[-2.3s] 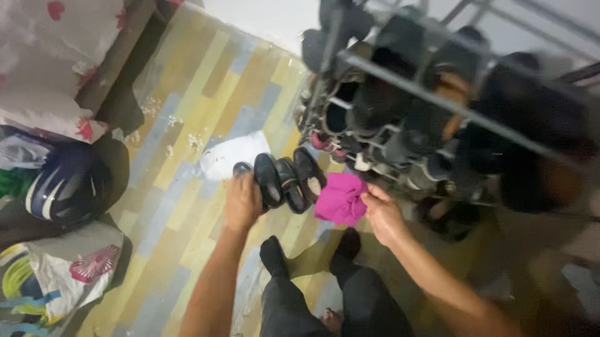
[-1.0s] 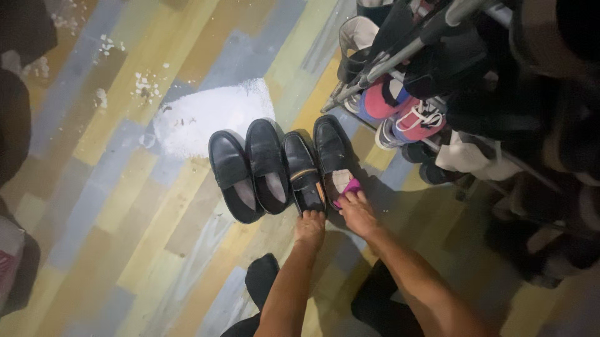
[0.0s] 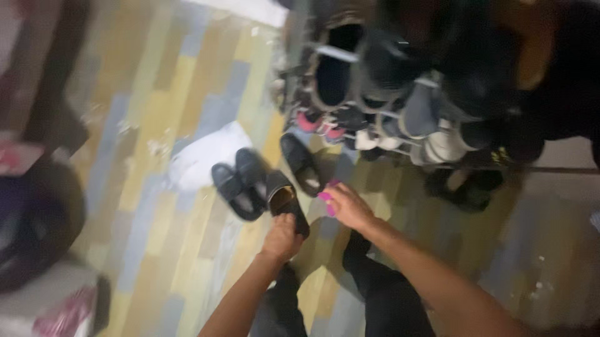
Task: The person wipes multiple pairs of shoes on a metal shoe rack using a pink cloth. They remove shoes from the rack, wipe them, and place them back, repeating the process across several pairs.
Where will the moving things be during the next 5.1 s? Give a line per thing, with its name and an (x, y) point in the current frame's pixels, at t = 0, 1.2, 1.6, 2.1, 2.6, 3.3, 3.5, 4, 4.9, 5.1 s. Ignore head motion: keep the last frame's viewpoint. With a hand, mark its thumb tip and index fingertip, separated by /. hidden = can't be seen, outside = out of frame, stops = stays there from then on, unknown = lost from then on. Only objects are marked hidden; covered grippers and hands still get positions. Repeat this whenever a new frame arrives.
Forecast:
pink cloth: (328, 198) (436, 165) (438, 144) outside (589, 82) (511, 79) (530, 93) (435, 224) hidden hidden
black loafer with tan lining: (285, 203) (405, 224) (550, 95) outside outside outside outside outside stops
black loafer with tan lining: (466, 25) (466, 25) (456, 41) (558, 183) outside outside outside outside stops
left hand: (298, 236)/(290, 217) outside (454, 305)/(487, 290) (470, 100)/(519, 61) outside outside (429, 3)/outside (279, 209)/(278, 187) (259, 212)/(257, 209) (259, 212)/(258, 209)
right hand: (329, 201)/(324, 191) (452, 158)/(449, 133) (443, 132)/(451, 124) outside outside (515, 35)/outside (515, 103)/(559, 42) (429, 216)/(434, 196) (281, 207)/(274, 197) (278, 202)/(275, 196)

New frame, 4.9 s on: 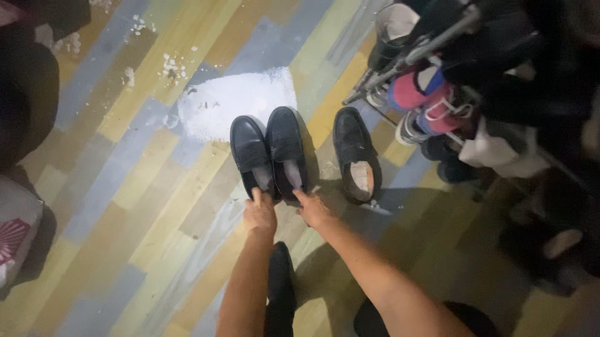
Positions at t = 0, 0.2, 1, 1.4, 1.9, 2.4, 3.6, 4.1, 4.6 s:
black loafer with grey insole: (251, 157) (250, 159) (333, 260) outside outside outside hidden hidden hidden
plain black loafer: (288, 154) (285, 153) outside outside outside hidden hidden hidden hidden
left hand: (269, 204)/(267, 199) (268, 203)/(267, 199) outside outside outside outside outside outside unknown
right hand: (300, 211)/(295, 193) (297, 201)/(295, 192) outside outside outside outside unknown

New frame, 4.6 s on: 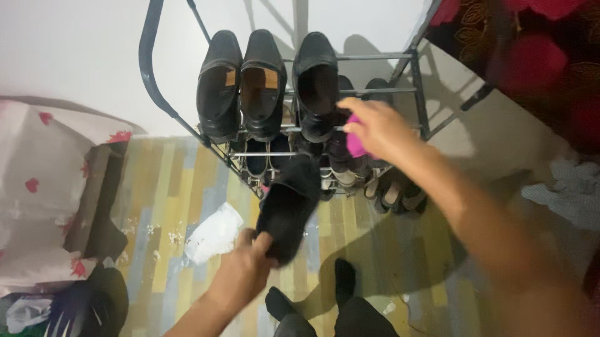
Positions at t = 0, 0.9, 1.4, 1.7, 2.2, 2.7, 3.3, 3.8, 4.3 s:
pink cloth: (354, 138) (403, 139) (380, 150) (379, 147) (386, 142) (319, 159) (279, 145) (291, 150) (339, 195)
black loafer with tan lining: (218, 86) (218, 86) (218, 86) (218, 86) (218, 86) (218, 80) (229, 79) (236, 79) (246, 96)
black loafer with tan lining: (262, 84) (262, 84) (262, 84) (262, 84) (262, 84) (262, 84) (270, 84) (278, 87) (291, 95)
plain black loafer: (316, 86) (316, 86) (314, 79) (314, 75) (335, 73) stops
plain black loafer: (288, 208) (375, 70) (371, 81) (371, 83) (382, 81) stops
left hand: (273, 261)/(268, 242) (380, 128)/(375, 105) (321, 121)/(319, 103) (321, 116)/(320, 106) (341, 122)/(341, 108) (247, 115)/(236, 98) (239, 128)/(234, 114) (239, 129)/(235, 110) (288, 197)/(289, 180)
right hand: (346, 128)/(342, 107) (397, 120)/(390, 90) (370, 128)/(376, 112) (371, 130)/(382, 123) (382, 128)/(392, 123) (307, 144)/(306, 120) (275, 131)/(276, 124) (283, 139)/(282, 116) (337, 187)/(341, 169)

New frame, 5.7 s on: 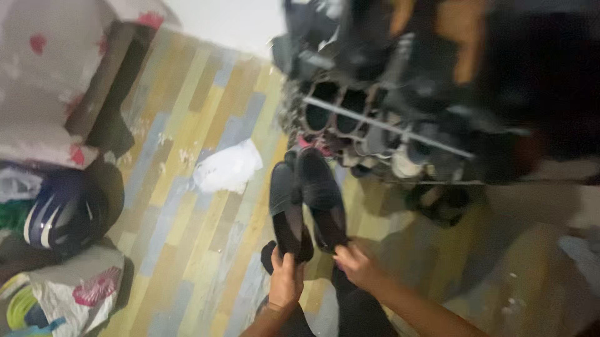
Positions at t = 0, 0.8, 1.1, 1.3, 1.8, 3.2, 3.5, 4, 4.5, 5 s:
pink cloth: hidden hidden (299, 208) (353, 199) (558, 205) hidden (364, 204) (357, 188) (419, 146) (407, 132)
black loafer with grey insole: (287, 208) (264, 188) (257, 190) (271, 187) stops
black loafer with beige insole: (312, 179) (312, 179) (312, 179) (312, 179) (312, 179) (347, 178) (346, 176) (348, 188) stops
black loafer with grey insole: (322, 197) (282, 173) (296, 178) stops
black loafer with beige insole: (526, 151) (526, 151) (526, 151) (526, 151) (566, 169) (315, 176) (315, 173) (326, 181) stops
left hand: (301, 263)/(292, 254) (280, 214)/(275, 210) (281, 209)/(277, 205) (332, 192)/(333, 181) (549, 189)/(583, 164) (325, 213)/(326, 210) (323, 209)/(323, 197) (347, 186)/(350, 175) (429, 154)/(431, 144) (342, 125)/(329, 115)
right hand: (339, 260)/(340, 249) (294, 205)/(293, 202) (298, 201)/(301, 197) (353, 195)/(357, 184) (569, 193)/(584, 180) (365, 201)/(367, 198) (361, 199)/(366, 193) (372, 184)/(370, 172) (433, 144)/(417, 141) (428, 110)/(420, 106)

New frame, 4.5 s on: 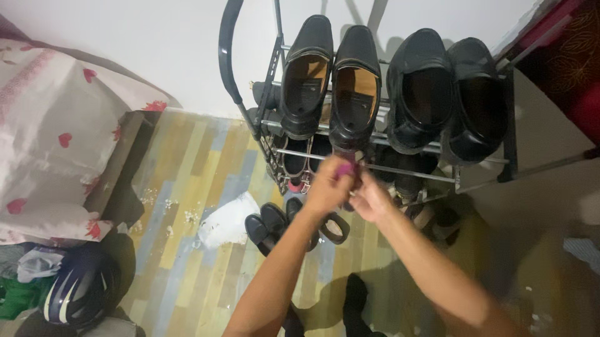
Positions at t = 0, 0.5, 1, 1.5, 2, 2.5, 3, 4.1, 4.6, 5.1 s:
pink cloth: (346, 171) (350, 162) hidden hidden hidden hidden hidden hidden (383, 133) (432, 145)
left hand: (348, 175)/(349, 168) (283, 165)/(272, 159) (286, 144)/(280, 119) (283, 139)/(273, 115) (281, 137)/(275, 115) (277, 141)/(268, 117) (285, 143)/(284, 119) (282, 136)/(286, 116) (284, 135)/(290, 115) (284, 144)/(293, 120)
right hand: (361, 168)/(350, 167) (361, 142)/(356, 140) (290, 121)/(290, 117) (348, 122)/(347, 119) (411, 111)/(411, 109) (316, 106)/(317, 104) (368, 108)/(369, 106) (318, 121)/(321, 120) (335, 125)/(338, 125) (423, 130)/(427, 132)

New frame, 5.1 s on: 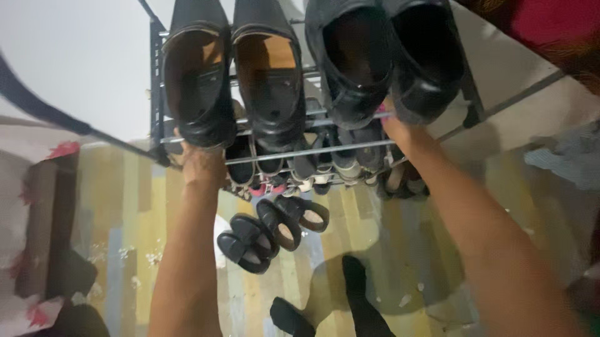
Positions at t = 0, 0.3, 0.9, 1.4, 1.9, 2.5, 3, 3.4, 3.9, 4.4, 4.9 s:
pink cloth: (382, 111) (285, 152) (255, 158) (329, 146) (389, 148) (418, 115) (434, 129) (449, 144) outside outside outside
left hand: (219, 156)/(220, 124) (214, 169)/(206, 146) (204, 163)/(193, 159) (198, 162)/(195, 160) (192, 160)/(191, 159) (176, 162)/(177, 165) (171, 163)/(175, 166) (180, 157)/(174, 160) (132, 16)/outside (108, 6)/outside (139, 6)/outside
right hand: (369, 97)/(373, 98) (284, 149)/(288, 145) (221, 174)/(200, 155) (335, 152)/(307, 137) (399, 161)/(387, 141) (430, 100)/(427, 103) (395, 113)/(389, 110) (474, 132)/(465, 129) outside outside outside

